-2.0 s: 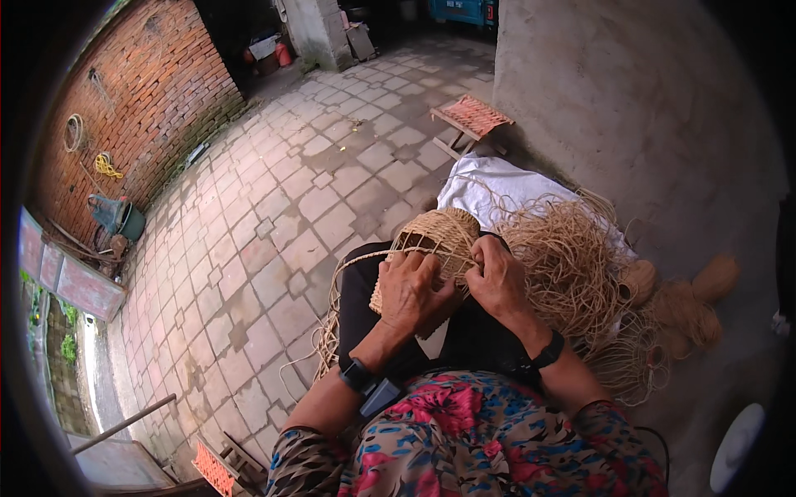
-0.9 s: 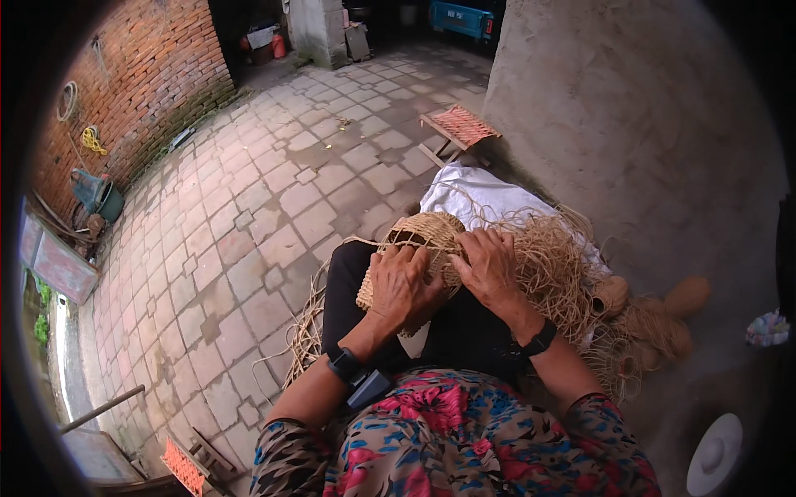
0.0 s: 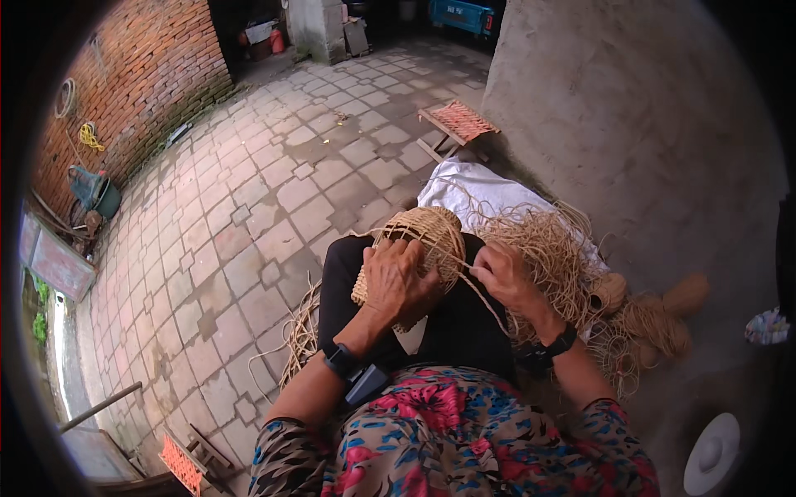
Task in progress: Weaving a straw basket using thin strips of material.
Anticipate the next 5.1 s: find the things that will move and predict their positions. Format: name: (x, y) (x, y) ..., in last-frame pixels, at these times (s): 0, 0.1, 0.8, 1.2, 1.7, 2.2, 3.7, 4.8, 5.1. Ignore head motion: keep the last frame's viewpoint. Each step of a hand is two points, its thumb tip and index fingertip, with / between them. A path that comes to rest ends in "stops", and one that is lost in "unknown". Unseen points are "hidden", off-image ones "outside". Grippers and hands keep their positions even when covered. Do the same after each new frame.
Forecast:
long twisted straw strand: (463, 263) (501, 280) (497, 283) (479, 273) (488, 287) (482, 272) (415, 263) (421, 266) (423, 267)
left hand: (432, 268)/(416, 261) (430, 268)/(413, 260) (426, 263)/(410, 255) (425, 265)/(409, 257) (428, 269)/(414, 260) (424, 272)/(415, 264) (397, 268)/(402, 270) (393, 273)/(385, 270) (390, 269)/(386, 272)
right hand: (480, 269)/(489, 266) (526, 295)/(535, 294) (551, 320)/(561, 324) (472, 256)/(478, 256) (568, 330)/(575, 329) (505, 285)/(510, 290) (435, 271)/(437, 266) (451, 264)/(457, 260) (455, 275)/(457, 267)

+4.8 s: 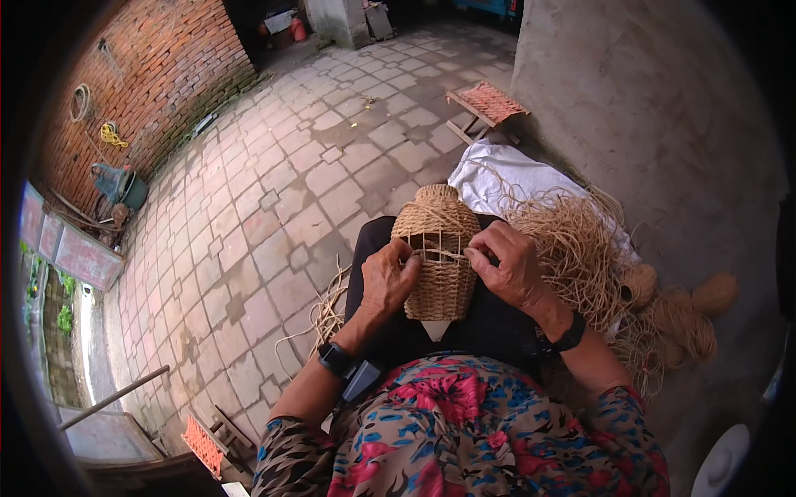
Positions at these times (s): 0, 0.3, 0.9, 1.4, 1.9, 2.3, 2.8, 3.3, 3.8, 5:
long twisted straw strand: (443, 253) (446, 254) (435, 246) (446, 247) (447, 247) (426, 241) (422, 254) (362, 267) (385, 240) (437, 246)
left hand: (415, 260)/(408, 258) (412, 256)/(409, 259) (414, 245)/(412, 237) (425, 254)/(440, 244) (428, 264)/(435, 255) (403, 251)/(399, 245) (406, 244)/(401, 244) (328, 258)/(330, 258) (421, 245)/(421, 239) (406, 256)/(406, 251)
right hand: (473, 252)/(479, 248) (477, 262)/(479, 254) (455, 253)/(451, 246) (454, 256)/(448, 254) (445, 266)/(447, 248) (445, 263)/(447, 256) (438, 262)/(440, 259) (450, 265)/(446, 259) (454, 263)/(451, 257) (475, 243)/(477, 229)

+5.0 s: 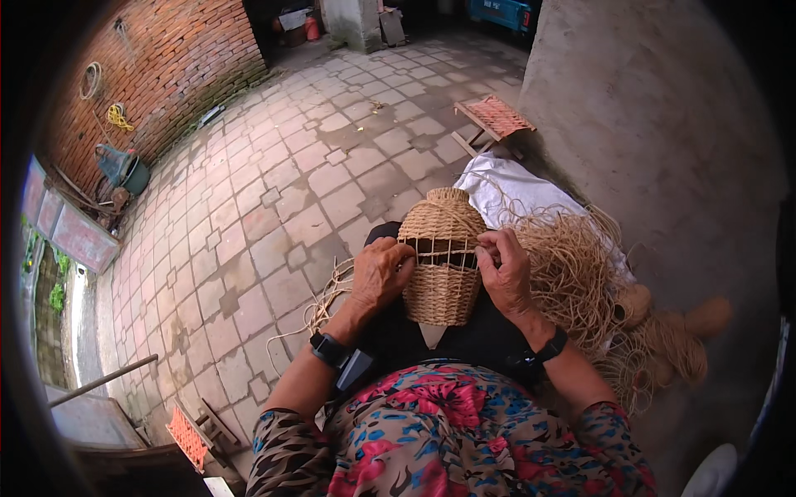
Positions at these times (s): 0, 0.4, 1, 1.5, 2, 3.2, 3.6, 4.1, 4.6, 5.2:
woven straw basket: (442, 257) (447, 259) (453, 265) (454, 266) (458, 267) (456, 267) (459, 267) (458, 265) (454, 268) (451, 269)
long twisted straw strand: (442, 253) (356, 269) (385, 260) (379, 280) (311, 284) (241, 324) (293, 290) (354, 273) (367, 285) (442, 270)
left hand: (410, 261)/(410, 257) (315, 274)/(314, 267) (352, 251)/(344, 250) (356, 268)/(358, 260) (206, 287)/(208, 286) (186, 303)/(182, 292) (255, 282)/(254, 279) (425, 260)/(427, 254) (445, 279)/(451, 262) (427, 267)/(422, 261)
right hand: (479, 253)/(482, 240) (445, 188)/(453, 177) (472, 200)/(476, 199) (472, 202)/(475, 200) (476, 203)/(479, 200) (477, 203)/(477, 202) (480, 203)/(481, 203) (486, 205)/(484, 205) (457, 200)/(464, 204) (460, 196)/(466, 205)

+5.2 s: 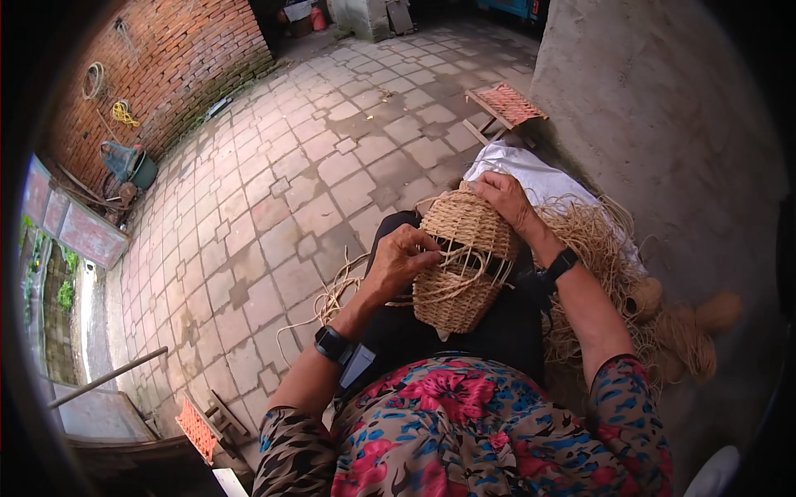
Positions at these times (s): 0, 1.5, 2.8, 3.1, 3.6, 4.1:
long twisted straw strand: (454, 260) (409, 265) (393, 265) (336, 252) (397, 298) (373, 272)
left hand: (438, 256)/(434, 250) (369, 262)/(360, 263) (378, 263)/(373, 263) (277, 250)/(279, 247) (426, 260)/(425, 254) (443, 257)/(451, 243)
right hand: (472, 185)/(478, 194) (467, 187)/(474, 193) (464, 186)/(469, 194) (474, 185)/(481, 196) (502, 190)/(506, 203) (482, 173)/(488, 190)

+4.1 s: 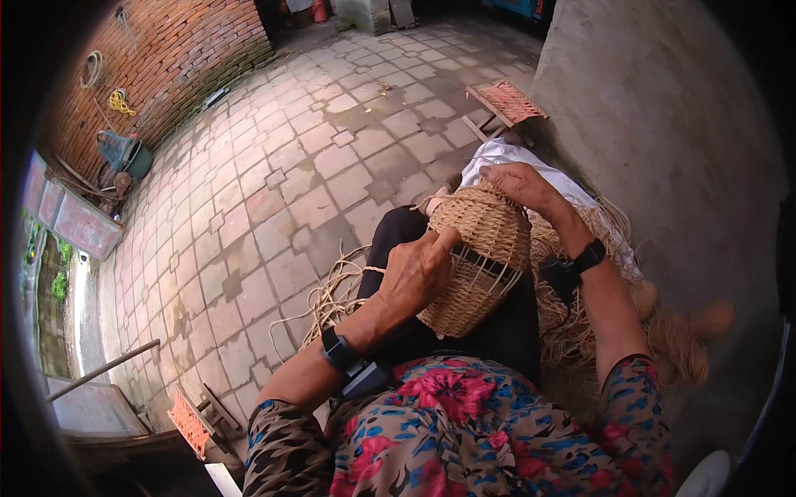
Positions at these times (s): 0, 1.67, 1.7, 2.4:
woven straw basket: (475, 258) (457, 258) (466, 259) (460, 260)
long twisted straw strand: (371, 270) (324, 261) (334, 259) (347, 253)
left hand: (442, 256)/(451, 242) (239, 245)/(242, 241) (243, 240)/(247, 238) (273, 244)/(266, 247)
right hand: (484, 172)/(489, 189) (466, 184)/(472, 192) stops

